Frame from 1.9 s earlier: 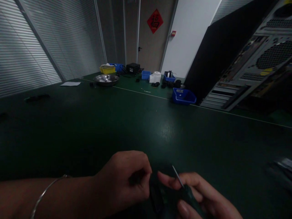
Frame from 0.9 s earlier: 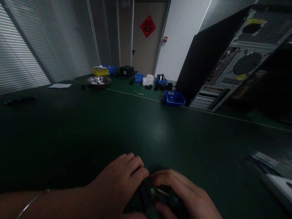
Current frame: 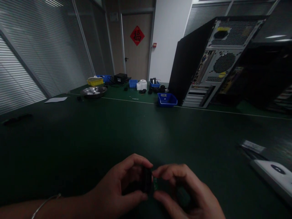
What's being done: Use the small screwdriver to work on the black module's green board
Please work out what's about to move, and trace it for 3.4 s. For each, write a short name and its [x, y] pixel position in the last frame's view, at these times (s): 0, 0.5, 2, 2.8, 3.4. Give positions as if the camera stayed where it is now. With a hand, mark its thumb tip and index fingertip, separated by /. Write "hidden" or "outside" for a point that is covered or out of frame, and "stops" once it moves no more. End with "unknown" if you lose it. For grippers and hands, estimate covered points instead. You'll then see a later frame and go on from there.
small green-handled screwdriver: [179, 192] [174, 199] [174, 202] [176, 194] [176, 182]
black module housing: [146, 180] [147, 188] [149, 186] [148, 184] [141, 168]
left hand: [148, 200]/[152, 171] [153, 212]/[154, 181] [153, 193]/[156, 171] [150, 188]/[154, 171] [144, 168]/[144, 153]
right hand: [157, 191]/[162, 183] [157, 196]/[160, 190] [153, 208]/[156, 193] [156, 196]/[158, 176] [159, 183]/[159, 172]

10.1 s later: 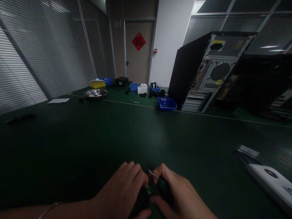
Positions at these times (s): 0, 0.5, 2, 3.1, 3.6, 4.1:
small green-handled screwdriver: [161, 182] [172, 177] [169, 189] [168, 201] [168, 200] hidden
black module housing: [141, 198] [147, 187] [147, 181] [149, 183] [151, 182] [147, 174]
small green circuit board: [148, 190] [155, 182] [152, 185] [153, 189] hidden hidden
left hand: outside/[149, 189] [145, 204]/[156, 176] [150, 185]/[149, 171] [153, 185]/[154, 175] [153, 184]/[157, 176] [151, 171]/[157, 171]
right hand: [162, 201]/[153, 188] [159, 189]/[164, 182] [157, 191]/[160, 192] [156, 197]/[159, 202] [155, 196]/[159, 200] unknown

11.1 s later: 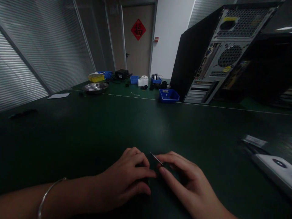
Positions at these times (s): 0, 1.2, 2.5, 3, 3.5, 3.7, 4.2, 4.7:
small green-handled screwdriver: [167, 167] [173, 186] [168, 197] [165, 185] [163, 175] [162, 171] [162, 175] [165, 178]
black module housing: [146, 181] [146, 171] [150, 180] [131, 137] [138, 150] [140, 158] [141, 162] [142, 163]
small green circuit board: hidden [154, 186] hidden hidden [138, 150] [139, 158] [141, 161] [141, 161]
left hand: [152, 194]/[160, 183] [152, 190]/[150, 163] [156, 194]/[158, 178] [132, 133]/[137, 133] [140, 153]/[148, 145] [143, 163]/[148, 158] [145, 168]/[151, 162] [148, 169]/[150, 164]
right hand: [161, 170]/[153, 163] [166, 195]/[165, 187] [158, 195]/[163, 199] unknown

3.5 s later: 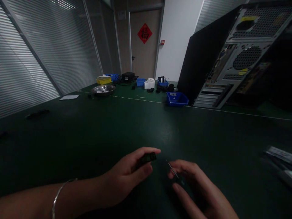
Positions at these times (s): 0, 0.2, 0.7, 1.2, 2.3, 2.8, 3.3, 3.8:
small green-handled screwdriver: [177, 188] [176, 184] [175, 188] [180, 193] [176, 192] [178, 190] [176, 194] [178, 193]
black module housing: [148, 158] [150, 167] [151, 171] [153, 173] [156, 167] [153, 170] stops
small green circuit board: [148, 158] [149, 166] [152, 171] [152, 171] hidden [152, 169] stops
left hand: [151, 162]/[159, 153] [154, 173]/[159, 167] [156, 179]/[162, 172] [160, 181]/[162, 175] [154, 166]/[164, 161] [159, 182]/[156, 165] [159, 184]/[160, 169] [159, 176]/[160, 170]

